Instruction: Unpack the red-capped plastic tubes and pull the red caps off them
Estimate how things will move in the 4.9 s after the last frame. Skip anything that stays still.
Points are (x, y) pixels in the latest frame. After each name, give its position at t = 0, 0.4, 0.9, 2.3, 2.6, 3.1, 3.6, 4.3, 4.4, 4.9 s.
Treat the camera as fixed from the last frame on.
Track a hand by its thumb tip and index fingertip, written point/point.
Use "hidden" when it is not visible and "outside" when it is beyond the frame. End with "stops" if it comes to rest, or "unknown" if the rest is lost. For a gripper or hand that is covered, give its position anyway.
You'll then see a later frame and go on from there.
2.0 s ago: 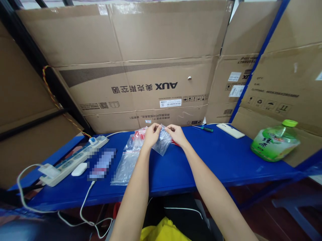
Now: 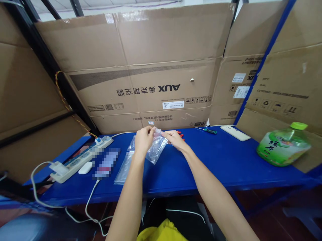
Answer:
clear zip bag: (156, 147) (133, 163) (133, 165) (131, 165) stops
clear zip bag: (142, 138) (142, 138) (146, 139) (165, 130) (161, 133) (161, 134) (163, 134) (165, 134) (166, 133) (162, 127)
bunch of red-capped tubes: hidden (147, 136) (146, 137) hidden hidden hidden (165, 135) (167, 134) (167, 134) (165, 131)
left hand: (155, 128)/(155, 135) (125, 148)/(124, 150) (145, 156)/(138, 149) (162, 126)/(162, 130) (160, 124)/(158, 133) (162, 125)/(160, 132) (164, 128)/(163, 135) (167, 130)/(166, 135) (168, 131)/(167, 135) (160, 125)/(162, 129)
right hand: (161, 133)/(169, 140) (154, 143)/(153, 139) (149, 137)/(152, 131) (164, 130)/(165, 130) (163, 130)/(164, 132) (162, 129)/(163, 128) (164, 131)/(166, 133) (171, 135)/(163, 130) (171, 135)/(164, 130) (168, 130)/(165, 126)

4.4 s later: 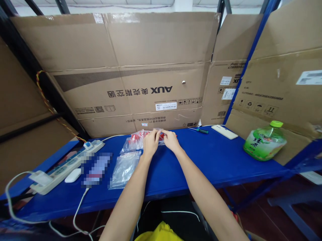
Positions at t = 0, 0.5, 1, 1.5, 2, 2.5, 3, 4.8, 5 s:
clear zip bag: (158, 135) (155, 129) (152, 129) (150, 130) (149, 131) (149, 131) (148, 132) (147, 134) (146, 136)
left hand: (161, 132)/(160, 137) (153, 127)/(156, 131) (152, 129)/(150, 131) (150, 130)/(152, 129) (150, 131)/(156, 127) (147, 132)/(157, 128) (149, 131)/(155, 128) (144, 132)/(143, 134) (144, 134)/(143, 136)
right hand: (165, 136)/(157, 132) (162, 132)/(159, 127) (158, 136)/(157, 130) (156, 139)/(157, 132) (156, 141)/(155, 136) (156, 142)/(154, 136) (155, 141)/(154, 134) (161, 140)/(162, 138) (161, 143)/(162, 141)

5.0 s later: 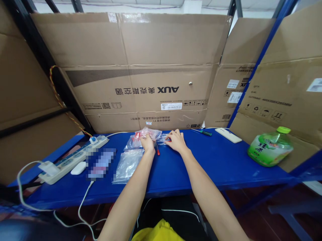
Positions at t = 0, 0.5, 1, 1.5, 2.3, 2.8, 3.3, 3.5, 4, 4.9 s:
clear zip bag: (150, 135) (149, 135) (150, 132) (151, 130) (157, 127) (160, 127) (161, 131) (163, 133) (164, 139) (161, 141)
single red-capped tube: (157, 150) (157, 150) (159, 150) (164, 144) (168, 147) stops
right hand: (164, 142)/(166, 141) (161, 141)/(164, 141) (159, 152)/(160, 152) (168, 145)/(168, 145) (168, 132)/(169, 133) (167, 132)/(169, 129) (171, 130)/(173, 123) (170, 130)/(172, 125) (166, 131)/(166, 135) (164, 133)/(165, 135)

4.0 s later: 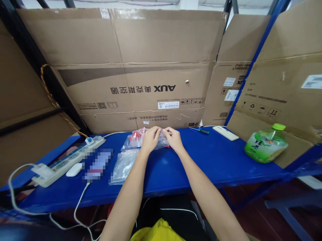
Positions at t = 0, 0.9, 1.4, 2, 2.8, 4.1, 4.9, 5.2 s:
clear zip bag: (161, 139) (158, 140) (155, 141) (157, 143) (158, 144) (122, 164) stops
clear zip bag: (135, 139) (135, 139) (135, 139) (135, 139) (135, 139) (147, 137) (145, 137) (157, 134)
bunch of red-capped tubes: (137, 135) (137, 135) (137, 135) (137, 135) (137, 135) (148, 134) (148, 134) (160, 135)
left hand: (162, 130)/(160, 131) (159, 129)/(159, 132) (157, 127)/(157, 132) (159, 128)/(156, 134) (160, 128)/(158, 135) (145, 130)/(142, 130) (147, 126)/(147, 126) (161, 137)/(166, 128)
right hand: (163, 130)/(162, 134) (160, 133)/(162, 135) (159, 134)/(161, 136) (162, 131)/(169, 136) (161, 131)/(162, 138) (155, 137)/(158, 145) (158, 133)/(158, 139) (165, 128)/(164, 131)

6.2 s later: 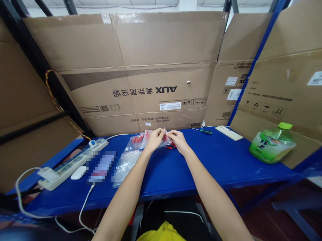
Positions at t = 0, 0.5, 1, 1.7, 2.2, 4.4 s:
clear zip bag: (164, 137) (164, 137) (164, 138) (160, 128) (157, 128) (154, 131)
bunch of red-capped tubes: (165, 137) (165, 137) (164, 134) (163, 131) (161, 133) (161, 135)
left hand: (167, 130)/(165, 136) (161, 132)/(160, 135) (165, 132)/(164, 135) (160, 126)/(159, 125) (156, 125)/(155, 122) unknown
right hand: (166, 134)/(167, 135) (169, 132)/(171, 133) (167, 138)/(162, 133) (167, 135)/(166, 127) (161, 138)/(163, 131) (160, 139)/(160, 136)

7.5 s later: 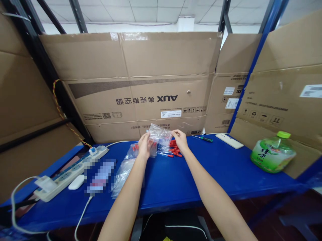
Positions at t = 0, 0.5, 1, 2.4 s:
clear zip bag: (160, 135) (161, 144) (162, 147) (161, 144)
left hand: (151, 133)/(150, 133) (150, 133)/(150, 135) (162, 137)/(162, 138) (158, 132)/(159, 136)
right hand: (171, 132)/(171, 135) (170, 133)/(170, 136) (165, 137)/(165, 139) (166, 135)/(167, 138)

